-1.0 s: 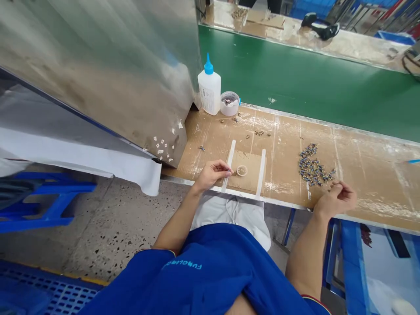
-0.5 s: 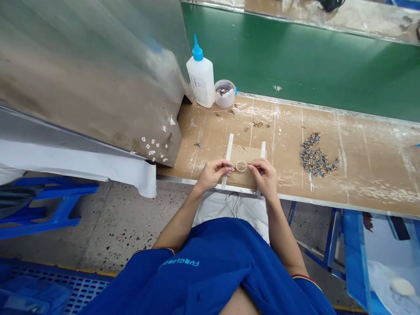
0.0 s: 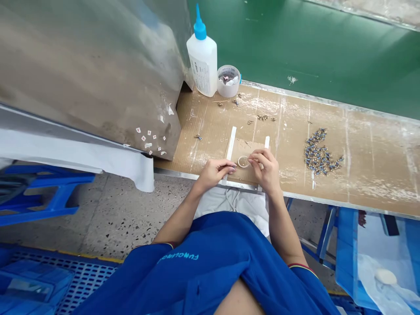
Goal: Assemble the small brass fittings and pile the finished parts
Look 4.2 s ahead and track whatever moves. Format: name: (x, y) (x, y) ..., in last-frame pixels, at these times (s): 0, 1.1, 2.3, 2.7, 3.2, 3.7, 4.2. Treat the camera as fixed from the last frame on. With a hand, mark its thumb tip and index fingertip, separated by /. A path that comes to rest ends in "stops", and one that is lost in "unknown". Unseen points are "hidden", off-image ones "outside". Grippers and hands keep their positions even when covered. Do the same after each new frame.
thin glue applicator stick: (245, 158) (241, 166) hidden hidden (255, 143) hidden hidden
right hand: (249, 157)/(245, 161) (245, 162)/(243, 165) (251, 124)/(247, 122) (258, 129)/(253, 130) (261, 141)/(260, 138) (260, 118)/(258, 121) (254, 167)/(255, 168)

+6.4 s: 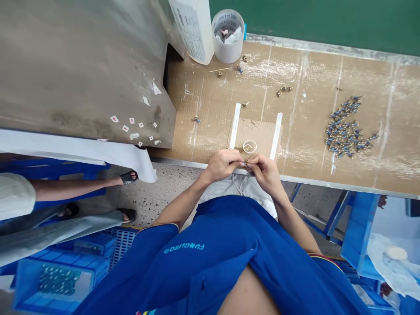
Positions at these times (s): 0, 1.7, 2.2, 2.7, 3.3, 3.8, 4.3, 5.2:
bunch of small brass caps: hidden hidden hidden hidden hidden hidden (213, 135) (228, 111)

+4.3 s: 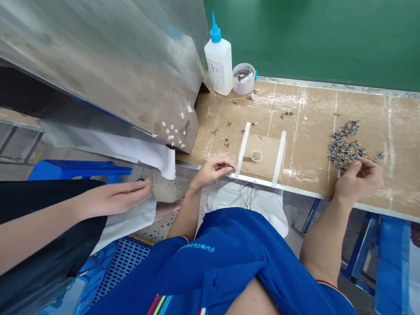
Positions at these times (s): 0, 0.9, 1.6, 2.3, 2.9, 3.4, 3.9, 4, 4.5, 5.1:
thin glue applicator stick: hidden hidden hidden (277, 151) (257, 152) (255, 158) (253, 159) (252, 159) (261, 154) hidden
small dark-tipped metal fitting: hidden hidden hidden (246, 153) (249, 162) stops
bunch of small brass caps: (227, 142) (240, 128) (266, 120) stops
left hand: (222, 161)/(220, 164) (239, 129)/(243, 129) (281, 110)/(278, 109) (247, 155)/(244, 155) (251, 164)/(249, 166) stops
right hand: (354, 164)/(355, 161) (354, 160)/(354, 161) (358, 159)/(350, 158) (284, 155)/(284, 152) (260, 149)/(258, 153) (260, 155)/(258, 159) (257, 157)/(254, 161) (256, 158)/(254, 161) (267, 152)/(266, 153) (269, 125)/(269, 123)

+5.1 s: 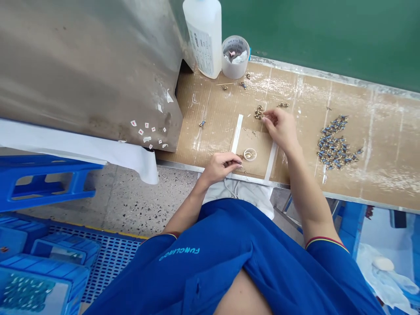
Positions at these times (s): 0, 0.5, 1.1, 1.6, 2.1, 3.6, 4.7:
small dark-tipped metal fitting: (241, 163) (242, 162) (244, 166) (248, 170) (251, 172) (251, 171) hidden
small brass cap: hidden hidden (262, 126) (276, 136) (254, 172) (253, 171) (352, 146)
left hand: (243, 164)/(242, 166) (242, 165)/(241, 166) (244, 169)/(245, 168) (249, 172)/(247, 172) (252, 173)/(247, 175) (251, 170)/(248, 174) (203, 128)/(202, 123)
right hand: (263, 119)/(263, 117) (259, 120)/(255, 119) (261, 123)/(259, 125) (276, 140)/(273, 140) (254, 171)/(254, 173) (253, 172)/(254, 174) (349, 152)/(351, 150)

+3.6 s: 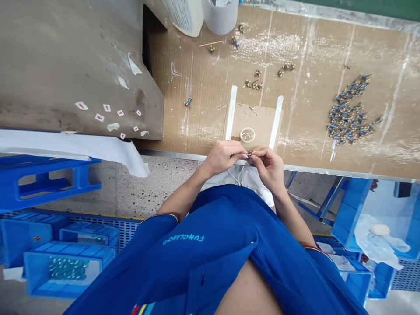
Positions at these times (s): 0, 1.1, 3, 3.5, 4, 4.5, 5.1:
small brass cap: (251, 155) (369, 115) hidden hidden hidden hidden hidden
left hand: (248, 154)/(245, 158) (189, 109)/(186, 102) unknown
right hand: (251, 156)/(252, 159) (364, 123)/(368, 121) unknown

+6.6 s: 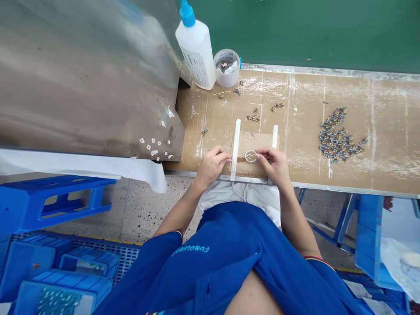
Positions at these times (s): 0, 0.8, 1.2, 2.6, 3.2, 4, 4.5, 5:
thin glue applicator stick: (253, 153) (252, 156) (246, 157) (246, 165) (250, 156) hidden hidden hidden
small dark-tipped metal fitting: (231, 157) (231, 155) (237, 159) (245, 167) (244, 165) (240, 168) (246, 170) (249, 170)
small brass cap: hidden hidden hidden hidden hidden (247, 119) (271, 156) (251, 169)
left hand: (230, 157)/(232, 160) (228, 156)/(232, 156) (234, 162)/(239, 163) (245, 168)/(247, 169) (244, 168)/(245, 168) (240, 168)/(240, 170) (245, 171)/(247, 172) (247, 170)/(246, 173)
right hand: (256, 154)/(254, 154) (255, 152)/(252, 157) (254, 152)/(250, 155) (248, 163)/(245, 167) (256, 157)/(253, 157) (250, 121)/(249, 122) (271, 157)/(274, 156) (250, 169)/(251, 169)

